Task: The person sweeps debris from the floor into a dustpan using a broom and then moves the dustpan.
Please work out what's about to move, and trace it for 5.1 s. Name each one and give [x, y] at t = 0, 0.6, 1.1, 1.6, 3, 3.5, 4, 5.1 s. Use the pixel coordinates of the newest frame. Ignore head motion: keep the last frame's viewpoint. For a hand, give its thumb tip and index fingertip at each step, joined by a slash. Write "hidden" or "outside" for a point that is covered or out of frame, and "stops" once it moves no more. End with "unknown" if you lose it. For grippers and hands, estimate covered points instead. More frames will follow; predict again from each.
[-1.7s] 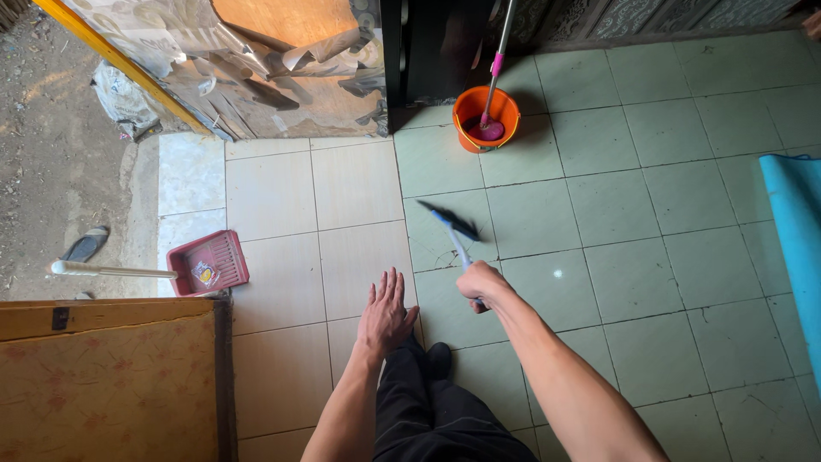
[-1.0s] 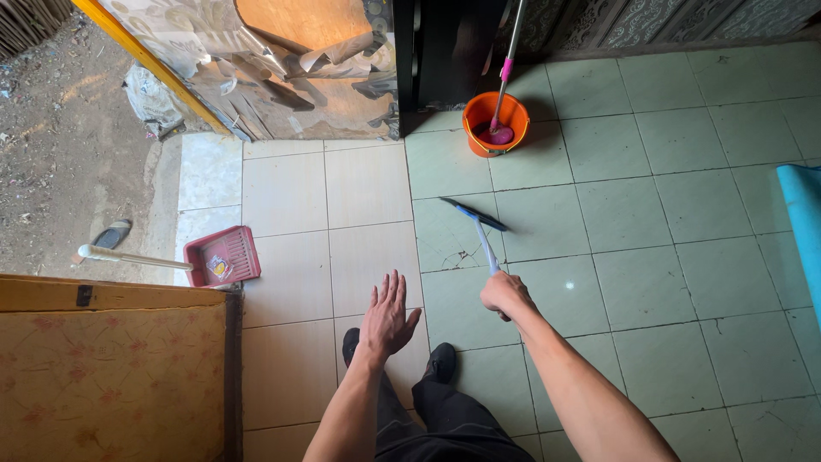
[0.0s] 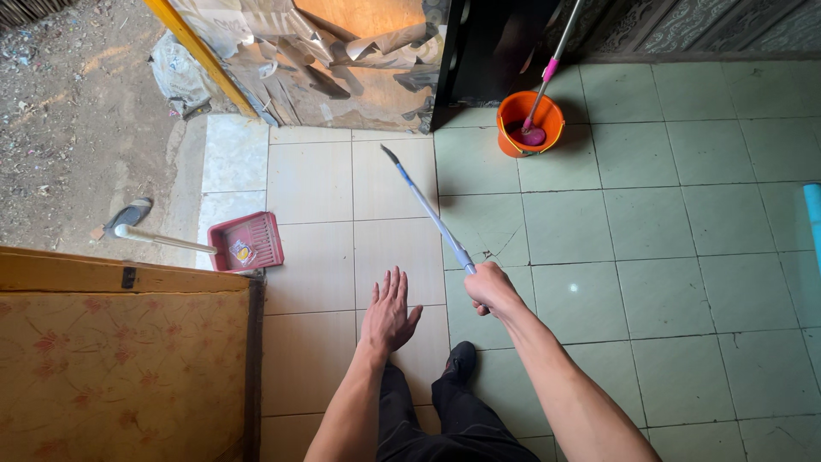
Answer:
blue broom with black bristles: [428, 209] [387, 243] [365, 233] [290, 319] [309, 243] [257, 239] [300, 216] [263, 222]
left hand: [420, 306]/[400, 272] [393, 314]/[370, 281] [370, 324]/[345, 295] [335, 333]/[308, 307] [312, 308]/[287, 279] [300, 309]/[274, 284] [299, 291]/[269, 271] [264, 291]/[237, 270]
right hand: [470, 283]/[470, 287] [426, 301]/[426, 305] [430, 276]/[432, 276] [366, 305]/[365, 312] [343, 293]/[340, 296] [317, 274]/[320, 274] [327, 259]/[327, 265] [287, 272]/[285, 272]

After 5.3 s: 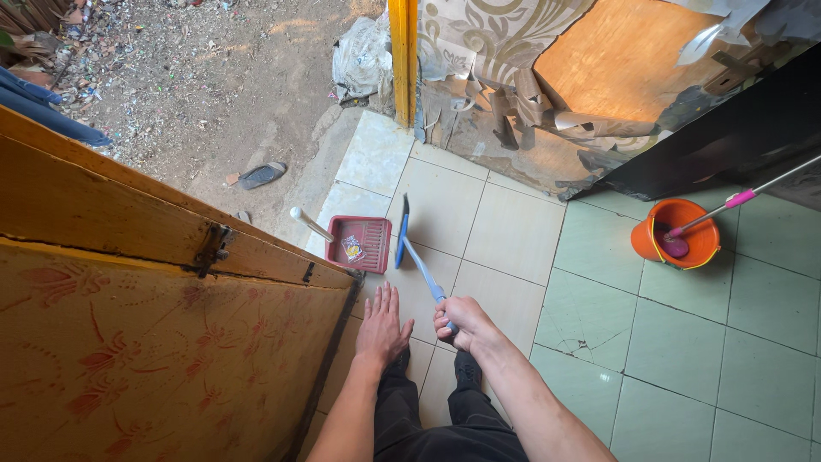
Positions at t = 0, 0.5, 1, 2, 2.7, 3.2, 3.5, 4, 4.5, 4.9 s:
blue broom with black bristles: [416, 258] [408, 215] [402, 203] [484, 228] [436, 267] [462, 221] [467, 234] [431, 275] [468, 261] [487, 276]
left hand: [411, 320]/[391, 286] [405, 310]/[383, 278] [409, 301]/[384, 272] [439, 303]/[422, 269] [426, 313]/[408, 279] [422, 315]/[405, 280] [422, 315]/[403, 281] [430, 316]/[413, 281] [436, 319]/[420, 283] [434, 322]/[418, 286]
right hand: [438, 306]/[442, 307] [442, 271]/[442, 267] [458, 246]/[447, 223] [525, 300]/[523, 291] [475, 341]/[478, 340] [488, 290]/[494, 276] [494, 292]/[495, 287] [482, 333]/[478, 337] [495, 336]/[490, 335] [500, 343]/[495, 349]

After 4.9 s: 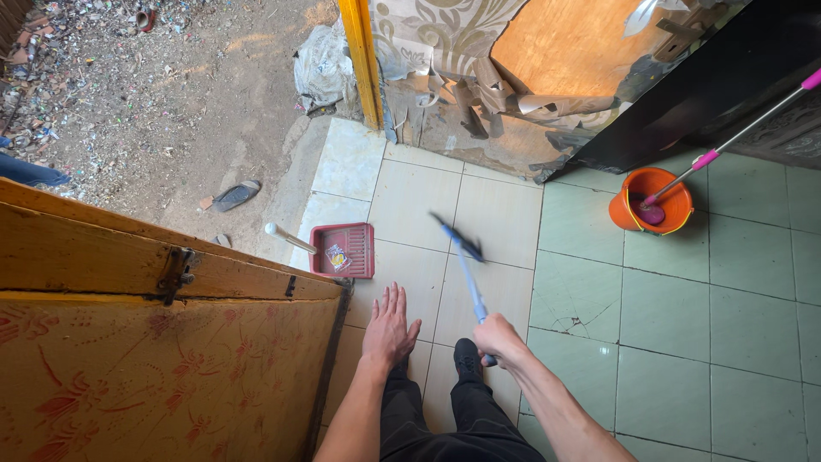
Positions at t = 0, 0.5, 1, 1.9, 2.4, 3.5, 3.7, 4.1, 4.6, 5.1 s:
blue broom with black bristles: [466, 268] [381, 265] [407, 256] [409, 182] [374, 135] [476, 156] [485, 166] [470, 198] [500, 173] [455, 212]
left hand: [419, 321]/[398, 287] [409, 322]/[387, 289] [407, 322]/[385, 290] [393, 244]/[373, 215] [395, 202]/[371, 177] [445, 215]/[429, 186] [443, 224]/[427, 196] [442, 230]/[426, 200] [440, 234]/[424, 204] [432, 248]/[414, 218]
right hand: [486, 332]/[483, 339] [433, 330]/[433, 334] [435, 323]/[433, 325] [459, 227]/[453, 222] [431, 168]/[420, 163] [507, 199]/[503, 197] [508, 219]/[510, 202] [509, 241]/[505, 240] [526, 224]/[532, 206] [498, 263]/[496, 260]

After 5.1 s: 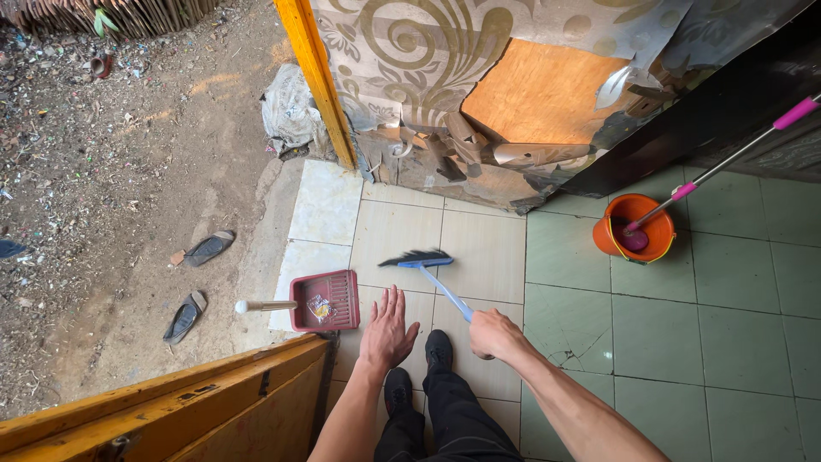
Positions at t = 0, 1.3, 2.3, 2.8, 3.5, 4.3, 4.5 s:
blue broom with black bristles: [439, 284] [371, 289] [463, 239] [452, 270] [522, 232] [535, 239] [513, 265]
left hand: [418, 324]/[397, 291] [369, 363]/[344, 332] [401, 334]/[377, 300] [434, 318]/[415, 283] [467, 297]/[452, 261] [479, 301]/[467, 263] [482, 304]/[472, 266]
right hand: [488, 340]/[485, 334] [438, 356]/[425, 353] [488, 294]/[489, 282] [516, 310]/[509, 313] [558, 286]/[553, 281] [573, 301]/[567, 295] [572, 307]/[564, 312]

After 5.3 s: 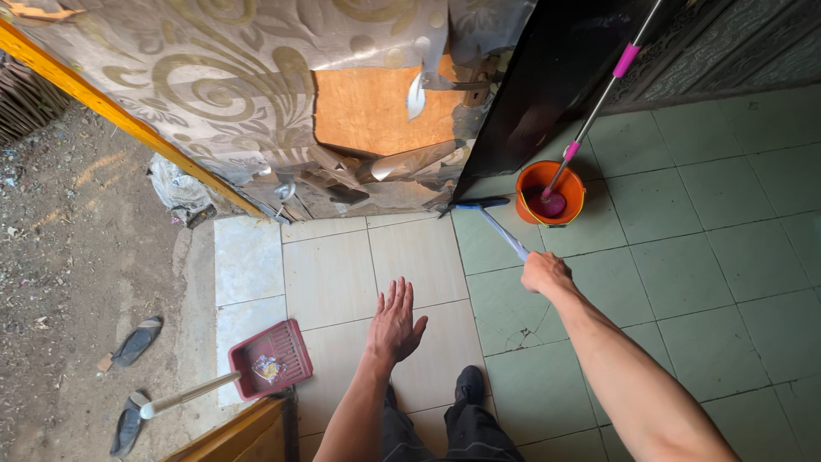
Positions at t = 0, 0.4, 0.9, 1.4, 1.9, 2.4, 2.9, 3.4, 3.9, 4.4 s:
blue broom with black bristles: [498, 227] [506, 259] [533, 214] [523, 266] [573, 243] [535, 307] [577, 302] [517, 341] [591, 288] [618, 280]
left hand: [425, 319]/[406, 283] [480, 310]/[459, 275] [488, 308]/[464, 275] [499, 312]/[476, 279] [517, 321]/[495, 285] [519, 342]/[498, 300] [508, 373]/[488, 328] [509, 382]/[491, 336] [545, 363]/[525, 319] [590, 362]/[563, 320]
right hand: [538, 278]/[535, 271] [568, 286]/[565, 292] [578, 257]/[572, 251] [583, 307]/[575, 309] [610, 295]/[602, 290] [601, 339]/[597, 344] [607, 357]/[600, 351] [570, 387]/[572, 393] [641, 350]/[632, 341] [659, 335]/[653, 334]

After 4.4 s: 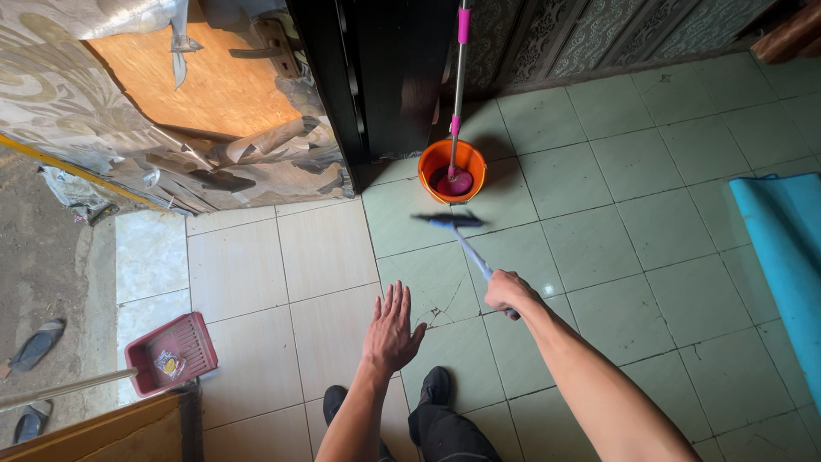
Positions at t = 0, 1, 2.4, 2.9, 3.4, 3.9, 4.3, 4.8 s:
blue broom with black bristles: [466, 244] [485, 252] [427, 315] [471, 323] [378, 352] [374, 303] [350, 328] [245, 375]
left hand: [425, 325]/[403, 286] [440, 335]/[418, 297] [426, 371]/[406, 328] [397, 397]/[377, 353] [386, 403]/[363, 359] [360, 410]/[336, 368] [322, 420]/[294, 381] [282, 426]/[252, 392]
right hand: [500, 295]/[499, 294] [518, 310]/[520, 297] [478, 372]/[479, 364] [494, 384]/[495, 371] [414, 411]/[417, 416] [427, 375]/[429, 372] [383, 392]/[388, 374] [294, 426]/[305, 414]

